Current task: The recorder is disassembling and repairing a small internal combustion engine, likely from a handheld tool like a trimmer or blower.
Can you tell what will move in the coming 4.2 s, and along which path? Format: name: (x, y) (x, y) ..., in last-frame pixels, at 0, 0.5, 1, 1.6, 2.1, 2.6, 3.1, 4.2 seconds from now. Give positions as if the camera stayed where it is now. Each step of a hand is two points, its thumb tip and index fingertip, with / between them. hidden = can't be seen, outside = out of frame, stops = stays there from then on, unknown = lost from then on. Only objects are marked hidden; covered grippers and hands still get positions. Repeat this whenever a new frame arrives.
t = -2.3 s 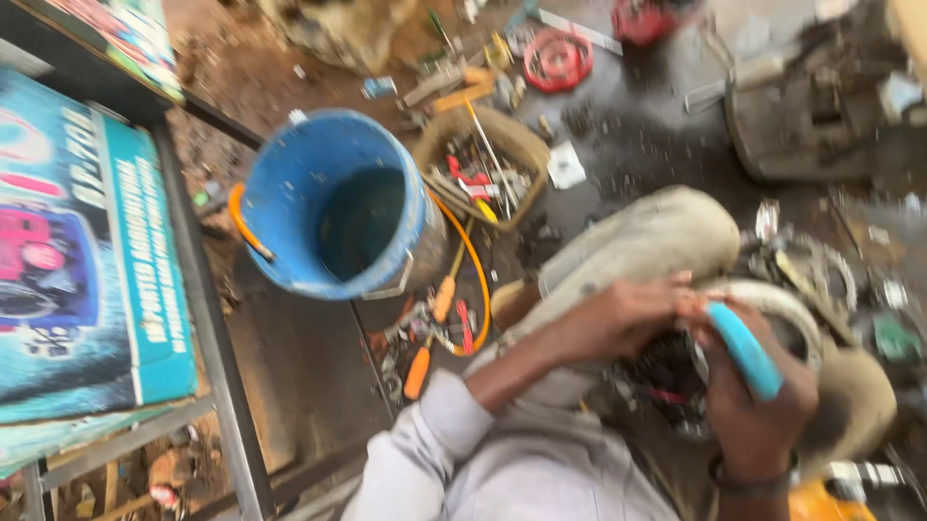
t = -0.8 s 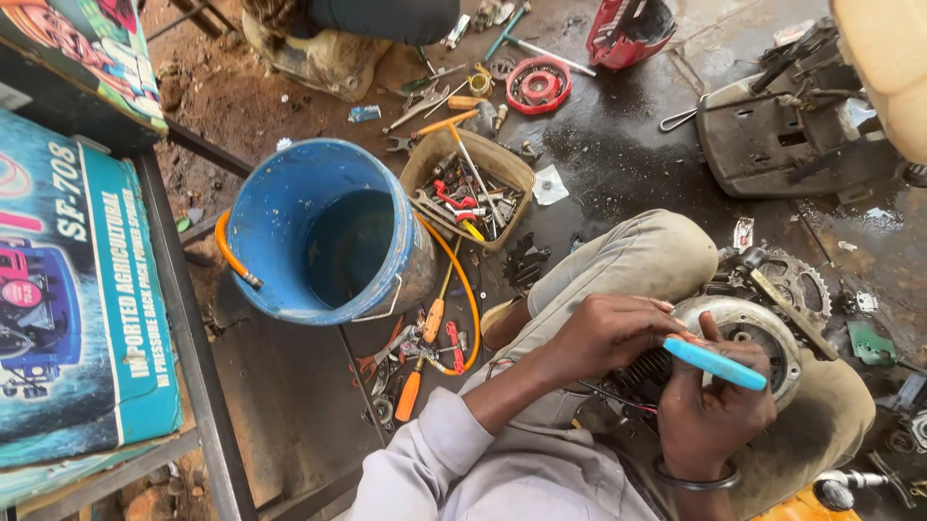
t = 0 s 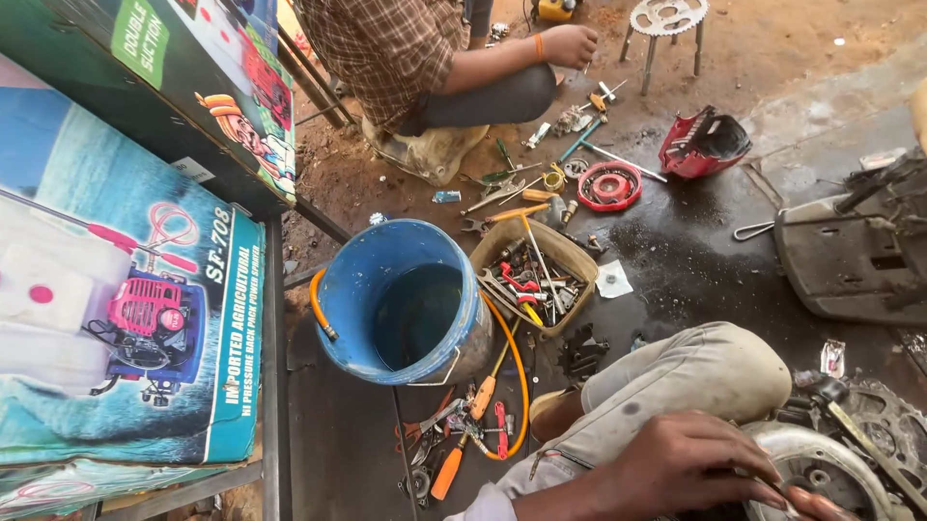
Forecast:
small silver engine with mounting bracket: (804, 475) (730, 517) (722, 513) (727, 498) stops
left hand: (764, 497)/(760, 476) (747, 440)/(766, 417) (792, 423)/(825, 416) (830, 472)/(853, 444) (843, 482)/(856, 462) (821, 430)/(882, 411) (424, 326)/(449, 328) (547, 383)/(564, 392)

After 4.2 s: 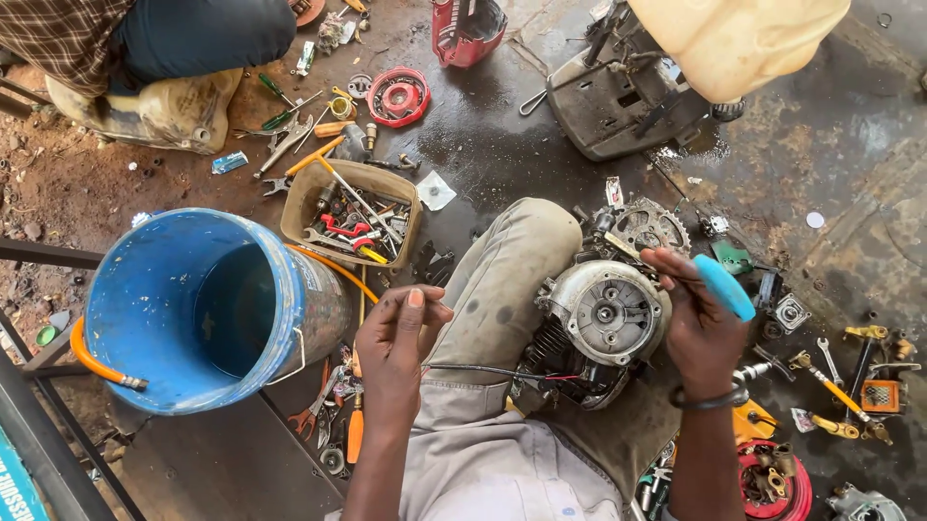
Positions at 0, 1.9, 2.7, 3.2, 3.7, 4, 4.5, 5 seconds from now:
blue T-handle wrench: (723, 287) (755, 254) (778, 255) (740, 248) (745, 247) (747, 252) (816, 271) (765, 401)
small silver engine with mounting bracket: (600, 321) (654, 313) (649, 296) (640, 310) (646, 309) (641, 307) (666, 293) (626, 290)
left hand: (415, 295)/(438, 296) (693, 260)/(678, 248) (733, 252)/(750, 233) (710, 274)/(718, 255) (705, 256)/(716, 229) (697, 258)/(704, 241) (729, 258)/(742, 239) (640, 343)/(678, 301)
right hand: (664, 275)/(665, 248) (789, 239)/(797, 201) (793, 218)/(767, 211) (763, 304)/(743, 293) (715, 248)/(726, 235) (716, 247)/(734, 240) (763, 267)/(785, 257) (718, 374)/(742, 371)

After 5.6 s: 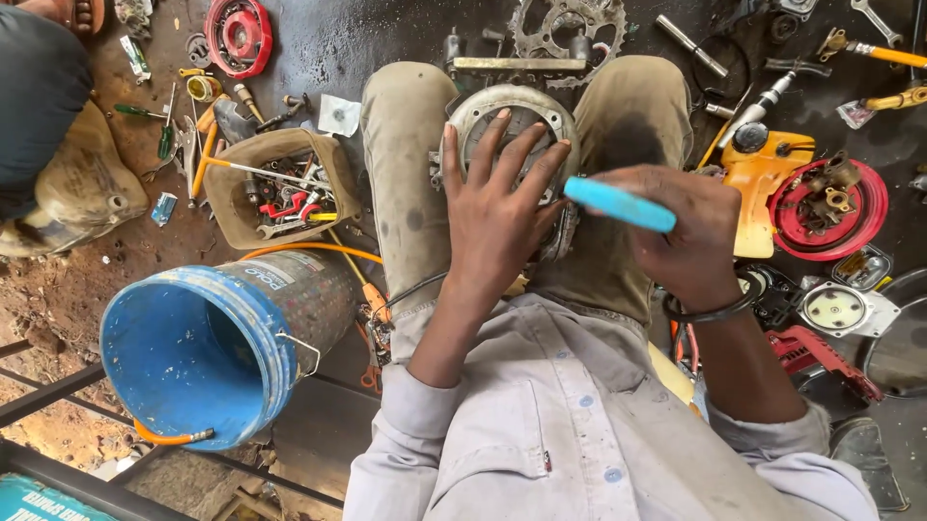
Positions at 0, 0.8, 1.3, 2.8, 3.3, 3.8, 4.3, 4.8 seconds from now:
blue T-handle wrench: (618, 204) (631, 195) (646, 186) (646, 202) (634, 210) (616, 218) (603, 224) (592, 232)
small silver engine with mounting bracket: (510, 166) (512, 163) (507, 168) (495, 168) (504, 166) (496, 172) (494, 177) (491, 180)
left hand: (560, 200)/(562, 141) (565, 198)/(564, 143) (564, 204)/(566, 148) (565, 206)/(577, 195) (567, 222)/(589, 199) (563, 222)/(577, 206) (567, 221)/(577, 200) (561, 223)/(571, 208)
right hand: (613, 192)/(597, 186) (608, 182)/(595, 189) (615, 187)/(594, 183) (582, 204)/(576, 190) (598, 213)/(590, 193) (584, 217)/(570, 209) (572, 229)/(561, 216) (567, 235)/(568, 205)

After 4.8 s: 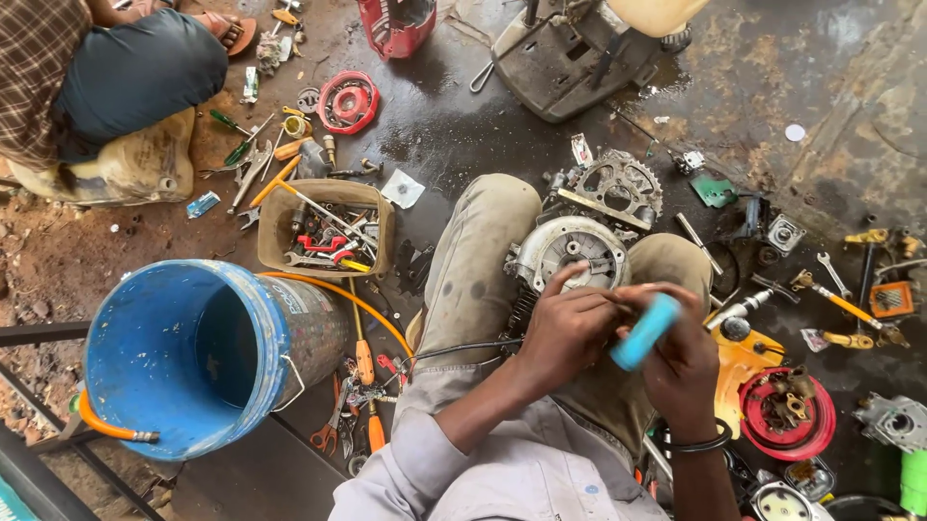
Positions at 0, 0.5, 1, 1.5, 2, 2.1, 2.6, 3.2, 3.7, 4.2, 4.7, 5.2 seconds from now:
blue T-handle wrench: (646, 331) (663, 333) (668, 325) (643, 294) (695, 314) (700, 322) (687, 338) (650, 334) (651, 334) (681, 386) (685, 384) (689, 394)
small silver engine with mounting bracket: (569, 269) (568, 266) (580, 268) (576, 265) (590, 260) (590, 263) (590, 265) (590, 282) (617, 259) (608, 243) (606, 232) (595, 244)
left hand: (609, 324)/(623, 314) (618, 320)/(624, 306) (576, 296)/(600, 271) (539, 276)/(524, 228) (580, 272)/(559, 206) (572, 317)/(566, 219) (561, 336)/(561, 219) (527, 208)/(528, 192) (611, 219)/(615, 240) (606, 227)/(601, 251) (613, 245)/(610, 255) (607, 253)/(606, 258)
right hand: (623, 328)/(636, 303) (619, 319)/(644, 313) (639, 306)/(641, 300) (683, 347)/(639, 314) (680, 310)/(673, 247) (699, 359)/(670, 284) (670, 358)/(713, 316) (687, 388)/(657, 333) (686, 375)/(667, 342) (671, 380)/(657, 338) (666, 376)/(655, 332) (652, 369)/(649, 342)

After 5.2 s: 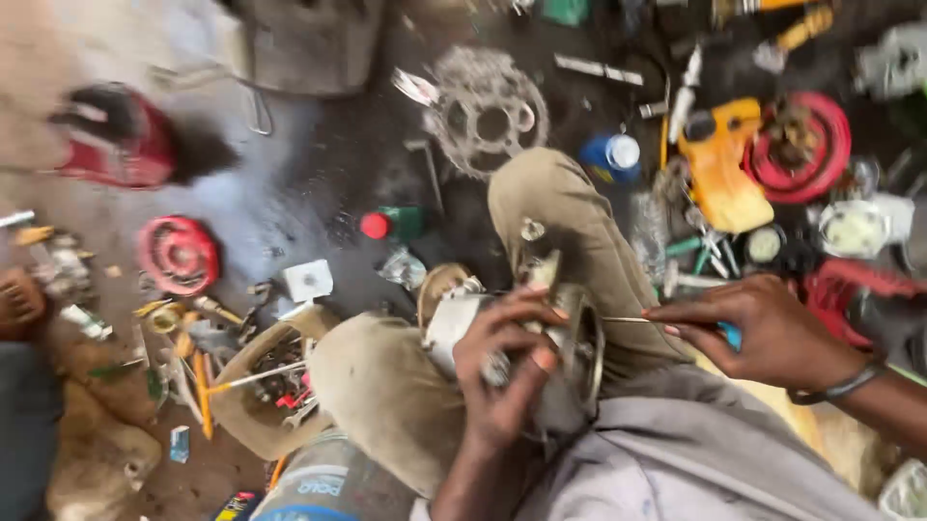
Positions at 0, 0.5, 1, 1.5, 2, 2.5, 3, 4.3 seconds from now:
blue T-handle wrench: (724, 330) (802, 370) (732, 370) (721, 359) (683, 374) (740, 400) (757, 327) (695, 303)
small silver engine with mounting bracket: (524, 350) (549, 386) (561, 390) (555, 403) (538, 383) (554, 411) (526, 431) (527, 439)
left hand: (548, 358)/(547, 345) (506, 375)/(524, 342) (501, 358)/(524, 315) (563, 400)/(512, 313) (522, 343)/(495, 310) (556, 368)/(523, 333) (614, 408)/(563, 393) (506, 378)/(486, 355)
right hand: (668, 329)/(641, 306) (771, 364)/(701, 337) (719, 358)/(633, 336) (689, 342)/(617, 322) (655, 374)/(567, 358) (745, 476)/(682, 427) (677, 306)/(653, 289) (631, 298)/(601, 338)

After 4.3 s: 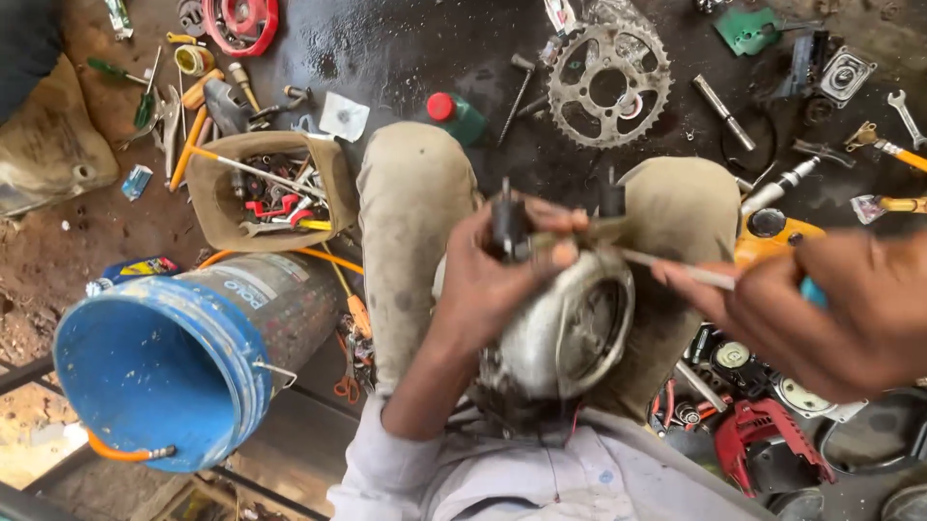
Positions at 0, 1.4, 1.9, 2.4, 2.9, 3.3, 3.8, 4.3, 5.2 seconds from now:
blue T-handle wrench: (808, 292) (719, 306) (742, 470) (773, 410) (783, 504) (766, 409) (654, 401) (716, 427) (732, 385)
small silver engine with mounting bracket: (547, 321) (545, 310) (539, 311) (538, 306) (555, 300) (554, 301) (561, 312) (490, 257) (515, 194)
left hand: (571, 257)/(558, 232) (606, 221)/(591, 191) (597, 219)/(580, 198) (590, 218)/(575, 193) (616, 214)/(599, 189) (609, 218)/(593, 191) (621, 247)/(601, 217) (606, 304)/(558, 288) (587, 270)/(586, 247)
right hand: (738, 260)/(683, 277) (798, 372)/(727, 342) (700, 431)/(662, 401) (680, 377)/(634, 336) (617, 451)/(629, 400) (674, 379)/(670, 354) (705, 447)/(677, 404) (705, 404)/(644, 362) (680, 377)/(675, 368)

